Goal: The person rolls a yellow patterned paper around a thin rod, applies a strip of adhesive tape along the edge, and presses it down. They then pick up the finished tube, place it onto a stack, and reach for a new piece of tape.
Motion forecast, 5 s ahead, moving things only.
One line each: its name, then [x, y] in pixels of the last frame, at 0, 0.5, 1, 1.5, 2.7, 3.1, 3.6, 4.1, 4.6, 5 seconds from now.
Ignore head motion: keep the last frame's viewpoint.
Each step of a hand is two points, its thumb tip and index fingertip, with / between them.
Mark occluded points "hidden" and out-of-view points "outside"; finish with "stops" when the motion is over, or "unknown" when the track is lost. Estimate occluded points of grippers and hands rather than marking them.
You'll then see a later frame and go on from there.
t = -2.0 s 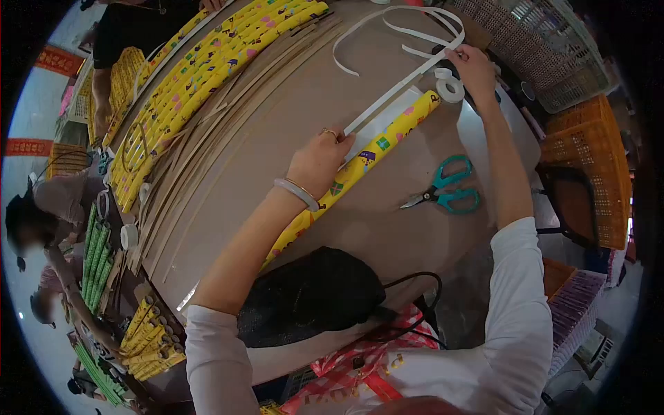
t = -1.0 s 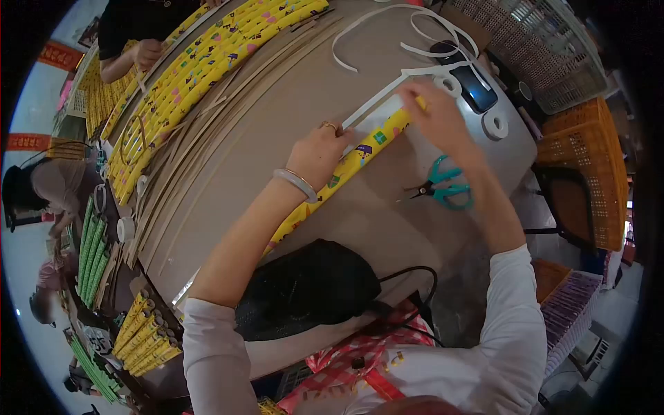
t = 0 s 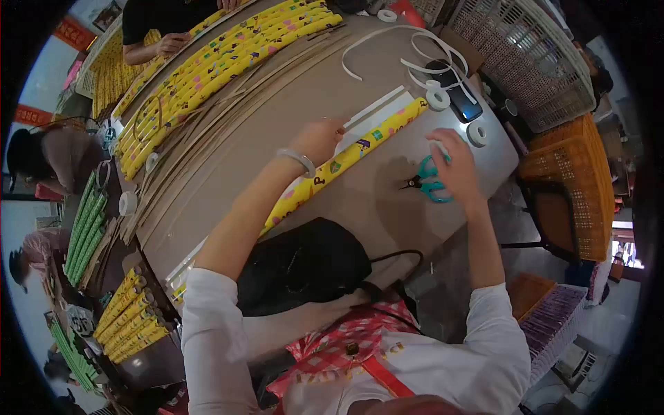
yellow patterned paper tube: [309, 187] [266, 228] [256, 220] [243, 207] [256, 229] [258, 224] [265, 221] stops
teal-handled scissors: [425, 182] [442, 155] hidden hidden [452, 151] stops
left hand: [339, 137]/[345, 124] [182, 248]/[180, 234] [203, 278]/[197, 261] [181, 262]/[172, 252] [200, 288]/[188, 284] [201, 284]/[188, 279] [200, 287]/[189, 280] stops
right hand: [432, 149]/[429, 134] [436, 160]/[436, 147] [358, 160]/[341, 141] [342, 161]/[332, 140] [340, 181]/[334, 160] stops

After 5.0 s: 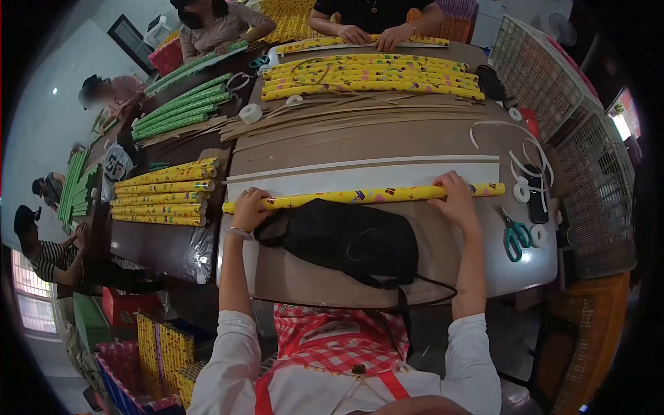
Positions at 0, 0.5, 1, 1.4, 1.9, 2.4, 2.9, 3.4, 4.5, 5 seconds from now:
right hand: [433, 203]/[438, 185] [430, 203]/[435, 185] [430, 204]/[433, 187] [429, 203]/[432, 186] [427, 205]/[430, 186] [428, 203]/[432, 189] [428, 201]/[431, 187] [427, 181]/[430, 165] [450, 168]/[451, 160] [438, 199]/[438, 188]

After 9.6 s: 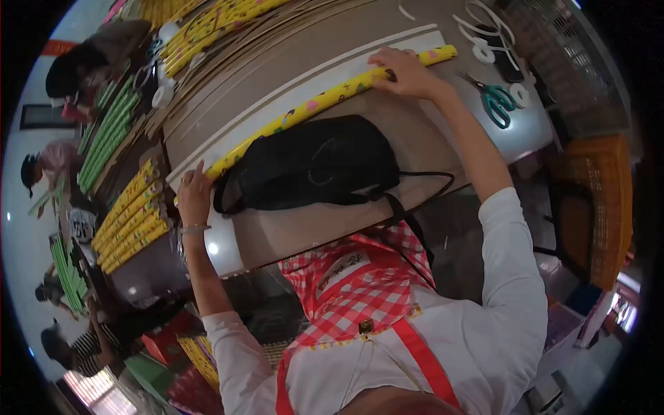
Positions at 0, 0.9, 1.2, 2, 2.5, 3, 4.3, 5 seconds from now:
yellow patterned paper tube: [296, 115] [271, 115] [272, 115] [277, 120] [295, 111] [275, 125] [280, 121] [298, 110]
left hand: [207, 180]/[202, 163] [203, 161]/[202, 162] [204, 158]/[202, 162] [211, 181]/[197, 173] [210, 180]/[193, 170] [217, 182]/[202, 176] [68, 274]/[72, 274] [187, 187]/[181, 174]
right hand: [376, 85]/[373, 67] [376, 69]/[365, 56] [377, 66]/[367, 55] [382, 72]/[375, 61] [380, 82]/[376, 66] [387, 73]/[384, 58] stops

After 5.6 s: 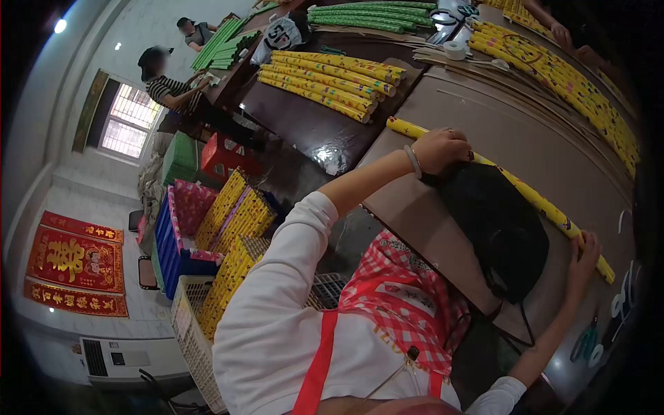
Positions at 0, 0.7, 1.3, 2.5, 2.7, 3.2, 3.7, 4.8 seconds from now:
yellow patterned paper tube: [519, 187] [518, 186] [521, 187] [534, 193] [533, 195] [534, 167] [523, 179] [522, 182]
left hand: [461, 160]/[468, 153] [455, 151]/[463, 143] [452, 153]/[462, 145] [449, 144]/[467, 138] [448, 150]/[466, 143] [466, 114]/[477, 111] [455, 142]/[467, 134] [455, 147]/[464, 138]

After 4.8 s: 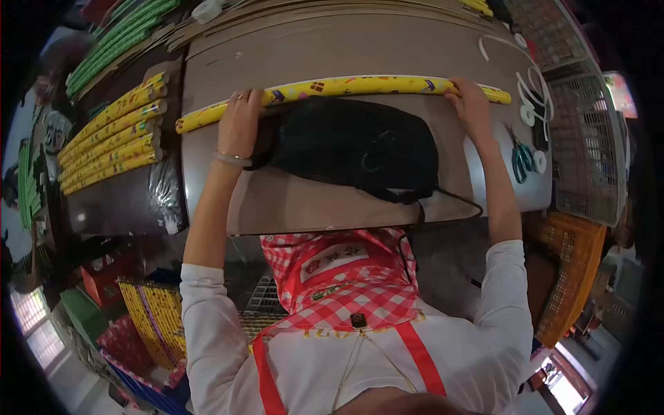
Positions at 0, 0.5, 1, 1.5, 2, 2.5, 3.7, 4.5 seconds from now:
yellow patterned paper tube: [353, 85] [360, 82] [350, 19] [346, 48] [345, 70] [340, 84] [356, 77] [342, 54]
left hand: [256, 107]/[260, 92] [254, 106]/[256, 87] [236, 38]/[238, 17] [242, 57]/[242, 51] [248, 90]/[245, 76] [249, 110]/[245, 94] [251, 105]/[256, 82] [247, 64]/[249, 60]
right hand: [448, 93]/[453, 80] [449, 91]/[453, 78] [486, 41]/[479, 45] [441, 65]/[444, 51] [435, 81]/[437, 66] [438, 90]/[442, 73] [435, 82]/[440, 68] [406, 67]/[409, 43]

